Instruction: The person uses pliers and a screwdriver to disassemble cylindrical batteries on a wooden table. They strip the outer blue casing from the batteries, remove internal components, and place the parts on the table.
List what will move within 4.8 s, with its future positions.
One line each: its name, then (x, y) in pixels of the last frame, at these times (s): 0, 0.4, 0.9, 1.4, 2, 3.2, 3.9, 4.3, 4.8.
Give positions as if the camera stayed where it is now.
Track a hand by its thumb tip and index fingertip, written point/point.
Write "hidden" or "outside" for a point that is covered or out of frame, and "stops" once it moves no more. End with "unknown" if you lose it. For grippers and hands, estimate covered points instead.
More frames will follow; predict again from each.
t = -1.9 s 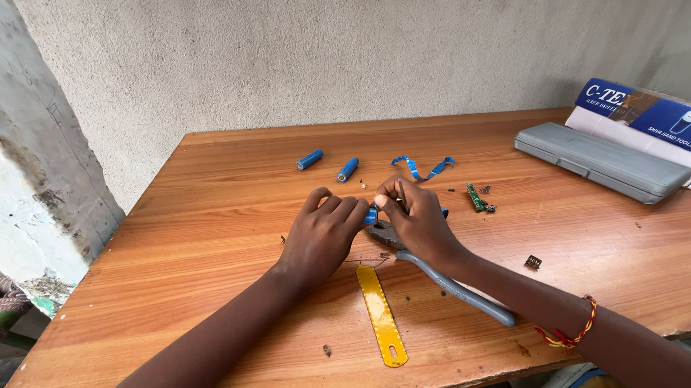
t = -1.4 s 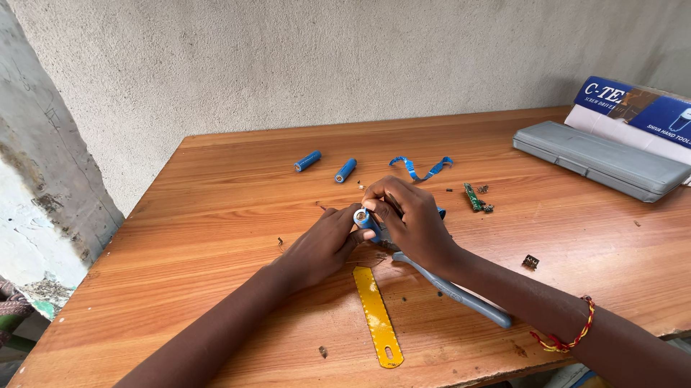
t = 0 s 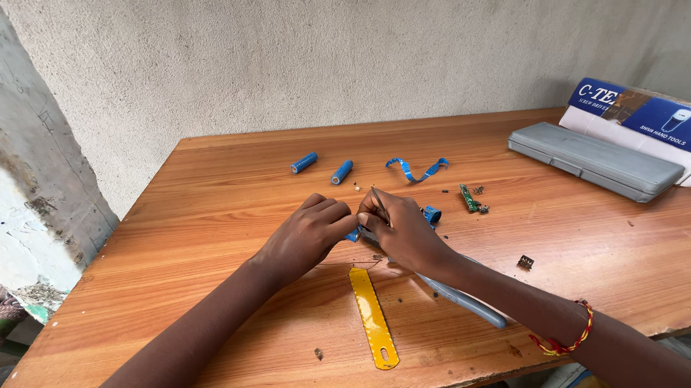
blue-wrapped cylindrical battery: (352, 234) (351, 236) (343, 228) (349, 228) (353, 232) (355, 227) (358, 221) (353, 220) (346, 199)
green-handled screwdriver: (383, 211) (392, 225) (391, 216) (384, 212) (384, 204) (404, 215) (408, 210) (409, 211) (416, 193)
blue plastic wrapper strip: hidden hidden hidden hidden hidden (368, 204) (371, 197) (375, 205) (390, 186)
left hand: (340, 232)/(354, 223) (336, 235)/(346, 232) (343, 230)/(337, 220) (351, 241)/(354, 224) (349, 240)/(347, 228) (343, 231)/(348, 219) (358, 235)/(353, 219) (357, 233)/(345, 215) (362, 207)/(344, 197)
right hand: (360, 216)/(366, 218) (357, 219)/(359, 228) (352, 229)/(352, 222) (359, 224)/(365, 215) (354, 215)/(370, 215) (361, 211)/(371, 221) (363, 207)/(370, 213) (365, 218)/(374, 218) (378, 191)/(381, 195)

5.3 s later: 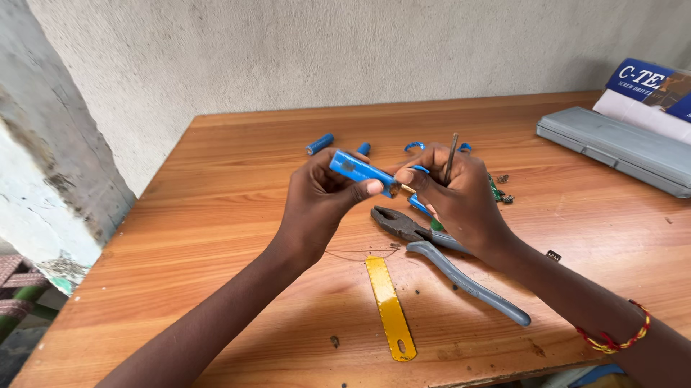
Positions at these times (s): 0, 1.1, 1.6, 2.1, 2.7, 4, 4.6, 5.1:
blue-wrapped cylindrical battery: (364, 175) (380, 164) (396, 210) (395, 184) (379, 174) (386, 180) (365, 170) (376, 179)
green-handled screwdriver: (445, 180) (433, 179) (432, 184) (431, 182) (444, 191) (450, 170) (437, 187) (438, 190)
blue plastic wrapper strip: (419, 169) (408, 172) (400, 183) (400, 189) (401, 192) (407, 168) (402, 178) (409, 188)
left hand: (377, 184)/(368, 164) (362, 173)/(336, 147) (373, 174)/(390, 200) (380, 167)/(396, 169) (375, 165)/(393, 167) (385, 172)/(394, 150) (362, 161)/(370, 135) (385, 183)/(389, 157)
right hand: (403, 175)/(405, 183) (394, 178)/(407, 190) (394, 183)/(399, 190) (388, 194)/(393, 197) (388, 198)/(389, 191) (412, 157)/(417, 164) (387, 198)/(392, 181) (388, 200)/(402, 189)

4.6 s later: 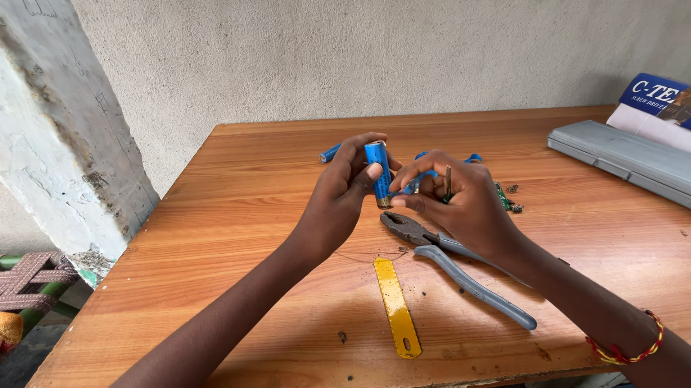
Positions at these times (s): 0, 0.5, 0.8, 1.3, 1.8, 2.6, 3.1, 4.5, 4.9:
blue-wrapped cylindrical battery: (379, 175) (389, 184) (393, 187) (396, 189) (391, 183) (395, 184) (389, 186) stops
green-handled screwdriver: (447, 192) (447, 194) (443, 198) (467, 172) (466, 165) (486, 154) (480, 153) (483, 151) (491, 146)
blue plastic wrapper strip: (413, 183) (420, 192) (415, 189) (431, 173) (431, 163) (444, 158) (431, 161) (428, 167) (432, 167)
left hand: (377, 166)/(384, 143) (398, 187)/(402, 164) (397, 184)/(409, 164) (398, 187)/(417, 156) (395, 179)/(411, 161) (401, 191)/(408, 165) (397, 170)/(398, 173) (397, 175)/(410, 156) (391, 176)/(402, 156)
right hand: (400, 201)/(405, 186) (401, 204)/(414, 193) (396, 209)/(411, 184) (419, 188)/(424, 181) (417, 177)/(433, 173) (430, 164)/(452, 160) (428, 161)/(446, 158) (428, 161)/(453, 160) (434, 160)/(456, 156)

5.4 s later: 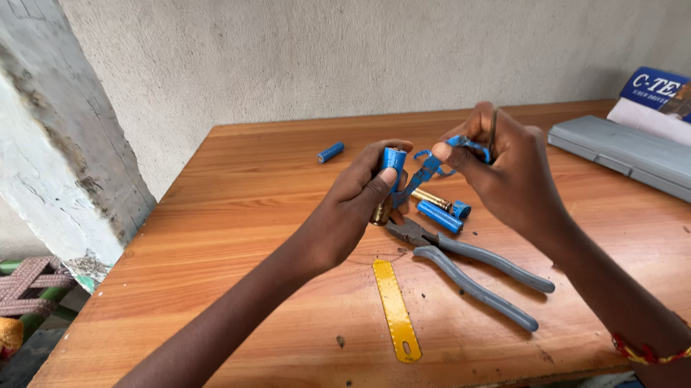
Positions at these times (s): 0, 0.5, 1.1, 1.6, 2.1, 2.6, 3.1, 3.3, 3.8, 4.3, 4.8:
blue-wrapped cylindrical battery: (388, 185) (371, 173) (385, 201) (388, 196) (385, 201) (389, 193) (383, 189) (376, 184) (372, 200) (365, 214) (369, 217)
green-handled screwdriver: (492, 138) (471, 181) (418, 222) (466, 202) (447, 217) (442, 220) (465, 188) (460, 195) (445, 199) (428, 207) (430, 194)
blue plastic wrapper strip: (434, 162) (426, 172) (415, 190) (406, 205) (404, 209) (402, 207) (422, 173) (418, 175) (402, 189) (393, 201) (396, 202)
left hand: (394, 172)/(407, 154) (391, 171)/(383, 157) (401, 196)/(396, 190) (386, 173)/(410, 174) (397, 186)/(407, 177) (396, 193)/(397, 177) (384, 178)/(397, 177) (396, 195)/(389, 181) (384, 188)/(379, 192) (375, 198)/(366, 206) (378, 206)/(372, 210)
right hand: (438, 151)/(462, 152) (429, 183)/(424, 146) (388, 229)/(397, 216) (416, 201)/(423, 219) (412, 207)/(434, 209) (421, 208)/(428, 204) (436, 175)/(443, 175) (426, 177)/(435, 172) (419, 184)/(430, 180) (410, 198)/(423, 197) (425, 193)/(414, 185)

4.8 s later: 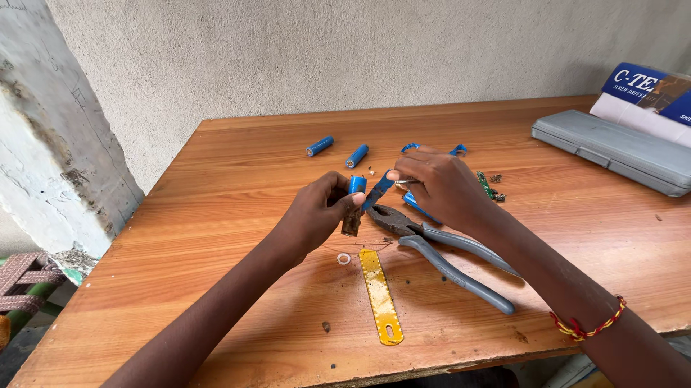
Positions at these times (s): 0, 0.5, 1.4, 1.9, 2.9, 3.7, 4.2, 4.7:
blue-wrapped cylindrical battery: (353, 206) (354, 208) (339, 194) (350, 189) (344, 195) (360, 208) (350, 197) (354, 218)
green-handled screwdriver: (410, 182) (412, 179) (418, 175) (415, 178) (427, 165) (454, 140) (446, 142) (442, 148)
blue plastic wrapper strip: (378, 191) (383, 188) (379, 173) (386, 175) (386, 167) (416, 147) (412, 147) (400, 170)
left hand: (361, 194)/(355, 199) (361, 194)/(362, 203) (351, 188)/(346, 181) (353, 191)/(355, 184) (351, 183)/(355, 174) (370, 201)/(384, 180) (366, 201)/(361, 179) (366, 212)/(372, 193)
right hand: (406, 182)/(395, 174) (411, 178)/(405, 172) (408, 170)/(410, 164) (410, 168)/(407, 163) (416, 158)/(423, 159) (444, 130)/(450, 132) (435, 137)/(446, 142) (437, 142)/(442, 145)

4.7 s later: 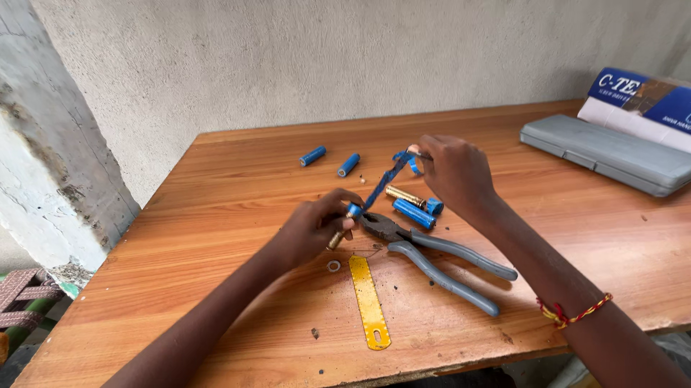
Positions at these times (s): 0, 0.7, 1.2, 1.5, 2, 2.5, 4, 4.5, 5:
blue-wrapped cylindrical battery: (342, 227) (339, 224) (332, 214) (316, 192) (330, 201) (357, 212) (342, 233) (337, 226) (347, 227)
green-handled screwdriver: (426, 157) (432, 156) (439, 153) (427, 163) (433, 161) (457, 161) hidden (469, 184) hidden
blue plastic wrapper strip: (387, 179) (390, 174) (398, 162) (385, 166) (383, 173) (400, 173) (475, 99) (408, 165) (439, 202)
left hand: (354, 221)/(359, 203) (345, 216)/(351, 199) (343, 210)/(344, 198) (326, 195)/(325, 180) (342, 207)/(342, 193) (370, 222)/(366, 201) (341, 255)/(348, 227) (342, 236)/(342, 210) (353, 241)/(345, 204)
right hand: (421, 151)/(426, 154) (425, 152)/(432, 154) (433, 148)/(439, 150) (428, 160)/(427, 157) (429, 155)/(433, 156) (442, 141)/(439, 142) (517, 114)/(520, 119) (448, 166)/(459, 160) (366, 238)/(358, 212)

